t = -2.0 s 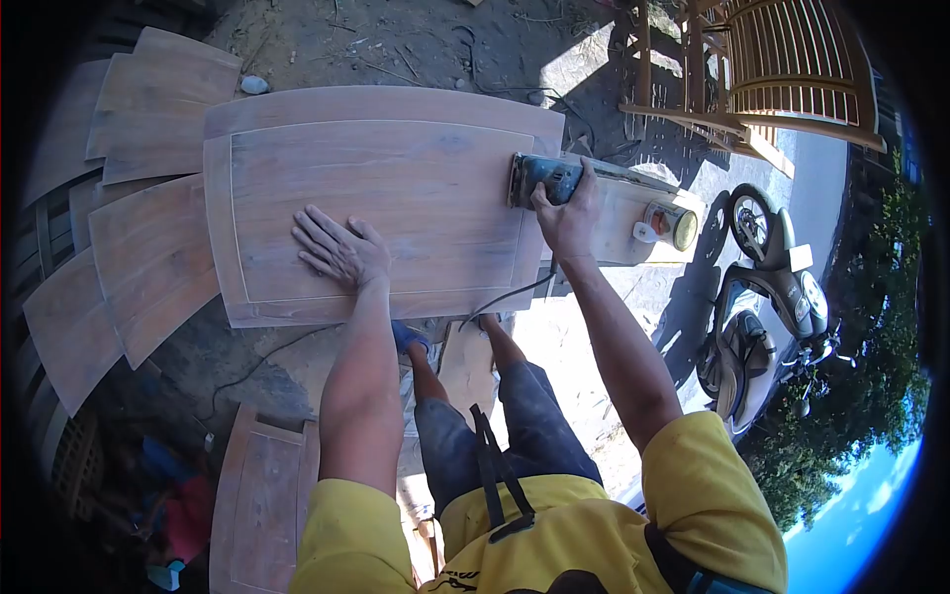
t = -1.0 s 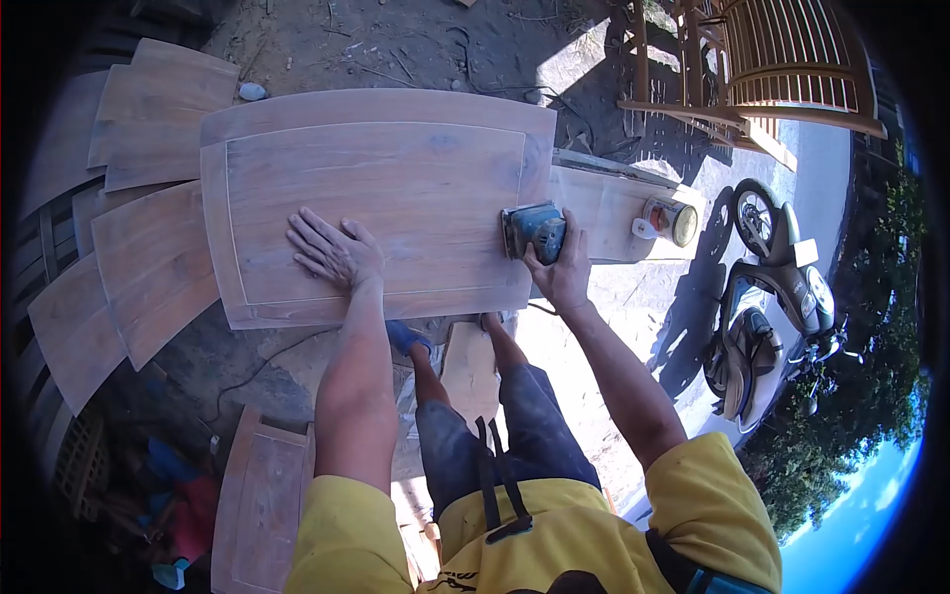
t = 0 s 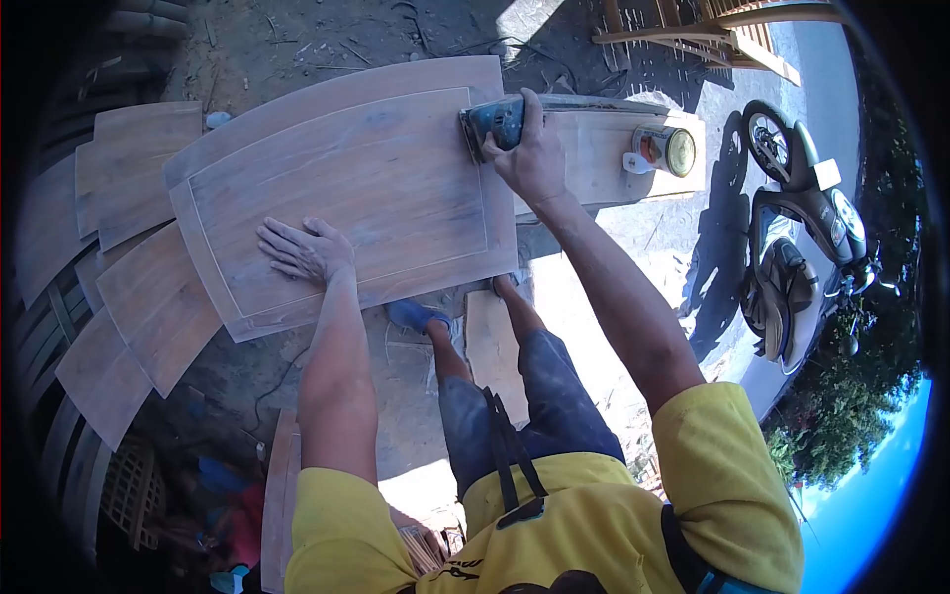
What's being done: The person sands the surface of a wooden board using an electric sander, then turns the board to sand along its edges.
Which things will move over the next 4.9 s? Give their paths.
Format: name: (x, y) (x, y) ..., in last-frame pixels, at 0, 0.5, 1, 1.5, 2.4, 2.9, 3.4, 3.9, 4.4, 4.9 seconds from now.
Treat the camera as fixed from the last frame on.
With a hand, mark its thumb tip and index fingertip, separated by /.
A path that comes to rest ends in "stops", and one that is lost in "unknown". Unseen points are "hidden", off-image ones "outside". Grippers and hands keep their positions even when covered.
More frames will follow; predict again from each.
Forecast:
blue electric palm sander: (494, 126) (507, 228) (404, 183) (477, 205) (507, 179) (432, 292) (590, 273) (618, 345) (548, 400) (580, 414)
right hand: (492, 136)/(529, 88) (501, 246)/(536, 203) (401, 214)/(415, 147) (473, 224)/(507, 170) (499, 196)/(536, 146) (419, 331)/(428, 278) (583, 283)/(614, 248) (612, 352)/(645, 317) (543, 409)/(585, 379) (577, 422)/(614, 391)

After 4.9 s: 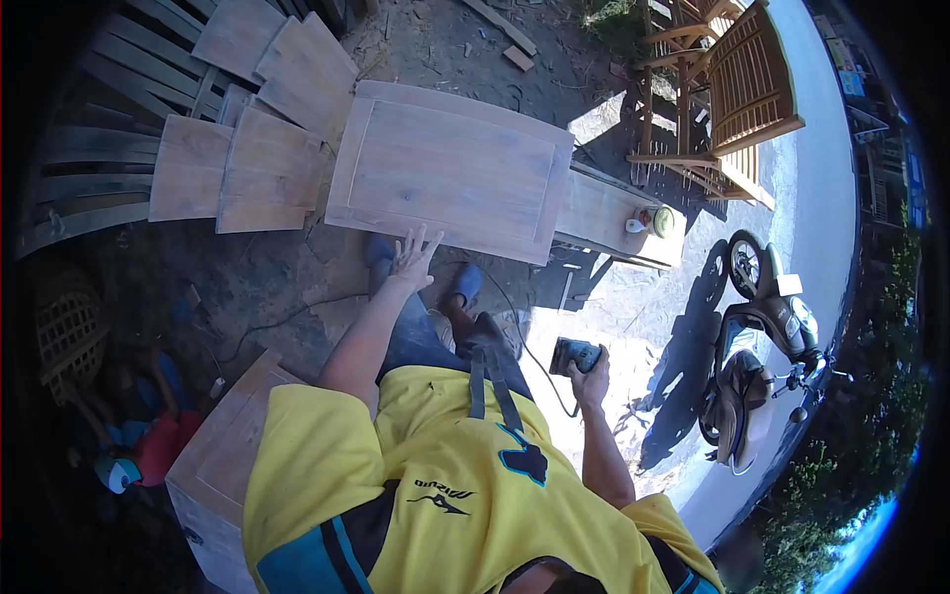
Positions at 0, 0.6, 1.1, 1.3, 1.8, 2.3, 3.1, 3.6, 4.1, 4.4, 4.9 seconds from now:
blue electric palm sander: (574, 358) (572, 369) (585, 367) (586, 372) (611, 335) (591, 185) (661, 172) (530, 114) (657, 154) (599, 127) (612, 128)
framed wooden door panel: (450, 171) (450, 173) (452, 207) (461, 214) (478, 161) (463, 157) (481, 154) (487, 152) (477, 154) (476, 148) (472, 147)
left hand: (429, 275)/(440, 229) (439, 229)/(451, 207) (438, 269)/(454, 247) (426, 266)/(456, 248) (465, 170)/(472, 146) (354, 149)/(338, 129) (357, 136)/(345, 112) stops
right hand: (571, 363)/(602, 343) (567, 376)/(597, 360) (579, 372)/(612, 360) (581, 376)/(612, 369) (608, 340)/(639, 336) (585, 194)/(641, 156) (662, 167)/(707, 164) (502, 143)/(555, 91) (651, 158)/(696, 151) (576, 148)/(624, 112) (598, 132)/(654, 113)

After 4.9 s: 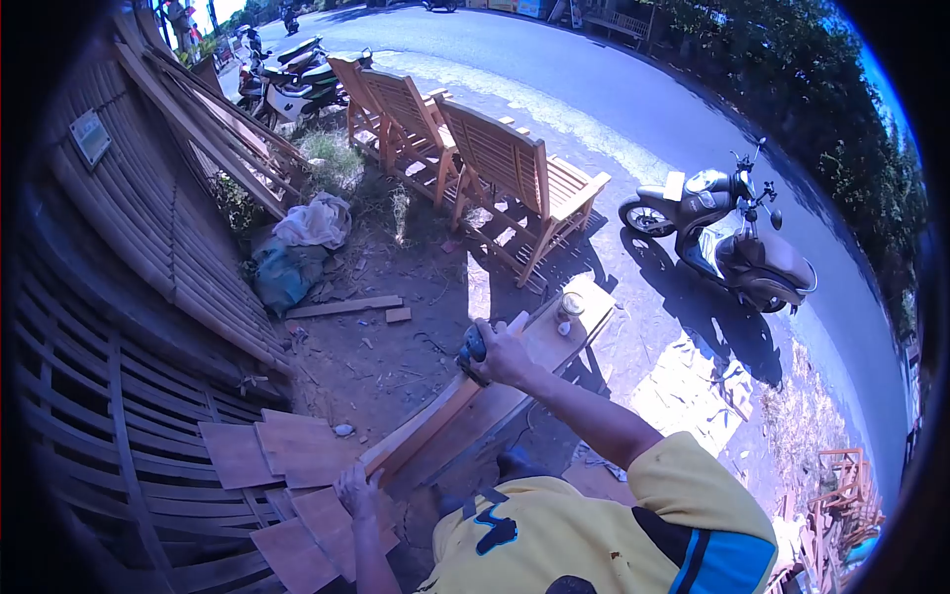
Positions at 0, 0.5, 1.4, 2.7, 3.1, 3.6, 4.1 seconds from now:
blue electric palm sander: (473, 352) (428, 406) (367, 476) (424, 416) (349, 489) (354, 478) (401, 435)
framed wooden door panel: (438, 416) (428, 430) (433, 426) (418, 443) (423, 438) (405, 454) (416, 446)
left hand: (381, 471)/(363, 471) (370, 491)/(357, 486) stops
right hand: (471, 361)/(478, 317) (426, 419)/(425, 372) (372, 490)/(355, 448) (426, 423)/(426, 378) (355, 498)/(334, 459) (357, 481)/(339, 445) (406, 442)/(400, 400)

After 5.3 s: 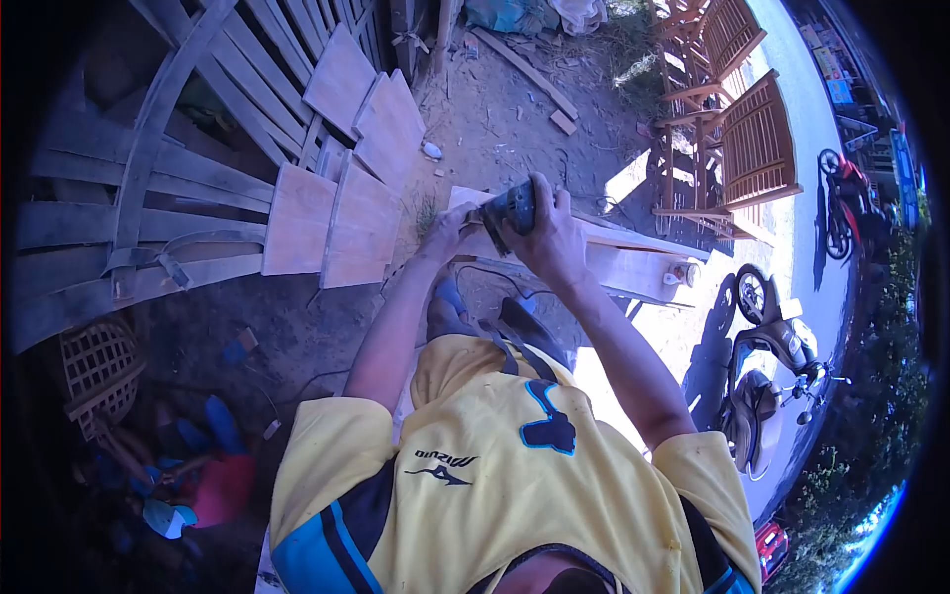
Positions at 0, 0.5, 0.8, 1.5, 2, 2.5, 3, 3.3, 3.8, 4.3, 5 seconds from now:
blue electric palm sander: (509, 214) (625, 230) (698, 250) (703, 247) (633, 230) (486, 219) (662, 250) (669, 248) (513, 226) (695, 262) (618, 243)
left hand: (475, 224)/(478, 208) (479, 226)/(476, 212) (470, 223)/(470, 211) (457, 216)/(448, 202) (471, 235)/(460, 225) (464, 234)/(454, 212) (457, 227)/(463, 215) (463, 222)/(468, 211) (455, 225)/(464, 210) (458, 231)/(465, 222) (472, 235)/(465, 220)
right hand: (506, 225)/(535, 175) (621, 240)/(656, 211) (700, 250)/(727, 240) (699, 253)/(725, 235) (636, 221)/(636, 184) (488, 243)/(479, 181) (655, 265)/(687, 240) (663, 257)/(695, 235) (502, 261)/(507, 203) (692, 268)/(720, 247) (622, 256)/(627, 208)

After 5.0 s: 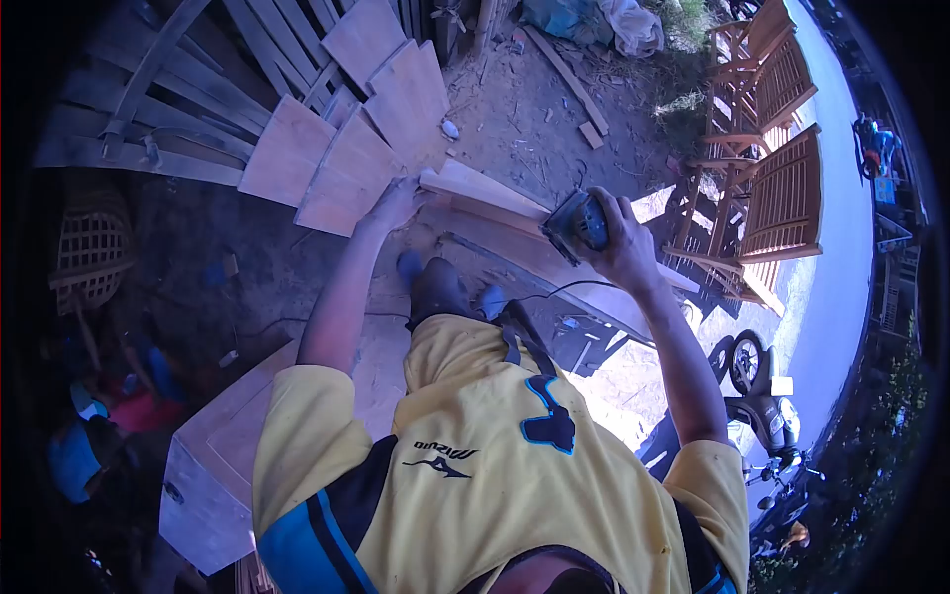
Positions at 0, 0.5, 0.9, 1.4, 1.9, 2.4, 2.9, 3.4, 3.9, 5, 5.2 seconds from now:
blue electric palm sander: (576, 226) (409, 167) (425, 172) (605, 238) (699, 284) (697, 279) (660, 369) (615, 396) (608, 405) (769, 339) (772, 286)
framed wooden door panel: (537, 223) (515, 229) (526, 231) (549, 236) (561, 240) (548, 232) (581, 239) (585, 229) (685, 274) (628, 247) (614, 250)
left hand: (432, 193)/(431, 179) (431, 191)/(433, 173) (430, 193)/(434, 180) (426, 194)/(429, 180) (423, 193)/(428, 182) (423, 189)/(421, 174) (461, 201)/(462, 181) (658, 264)/(660, 246) (690, 243)/(693, 214) (552, 227)/(546, 202) (554, 234)/(552, 212)
right hand: (579, 242)/(593, 187) (413, 177)/(409, 121) (430, 187)/(426, 128) (603, 249)/(634, 206) (700, 284)/(731, 273) (693, 281)/(725, 268) (666, 368)/(682, 374) (619, 395)/(636, 404) (615, 407)/(628, 415) (772, 346)/(806, 343) (783, 288)/(815, 283)

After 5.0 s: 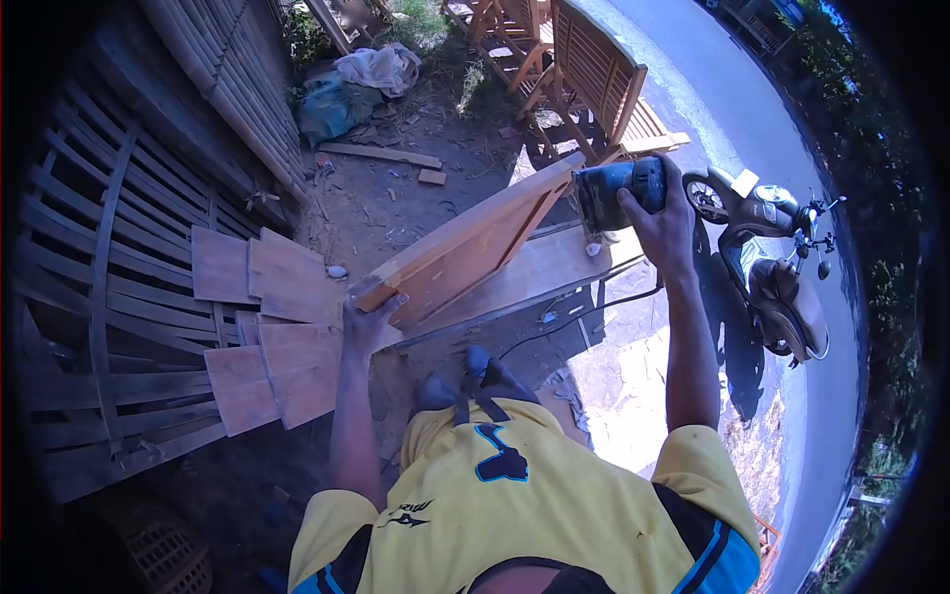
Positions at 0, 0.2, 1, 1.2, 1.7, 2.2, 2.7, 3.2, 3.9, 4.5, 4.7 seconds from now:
blue electric palm sander: (619, 192) (581, 156) (567, 178) (599, 160) (360, 325) (347, 330) (559, 178) (402, 265) (367, 294) (535, 174) (430, 267)
framed wooden door panel: (466, 252) (455, 266) (466, 274) (475, 274) (471, 281) (485, 255) (473, 270) (463, 279) (443, 303) stops
left hand: (401, 296)/(388, 283) (406, 299)/(396, 286) (412, 306)/(402, 298) (417, 308)/(406, 298) (412, 309)/(402, 297) (403, 300)/(383, 281) (408, 305)/(396, 296) (407, 297)/(398, 289) (411, 304)/(396, 290) (417, 303)/(400, 284) (412, 311)/(395, 292)
right hand: (625, 193)/(653, 155) (586, 147)/(613, 108) (560, 171)/(573, 115) (596, 147)/(611, 107) (359, 336)/(332, 250) (341, 349)/(314, 271) (546, 176)/(565, 125) (401, 268)/(384, 187) (365, 289)/(324, 231) (524, 165)/(519, 106) (432, 259)/(397, 195)

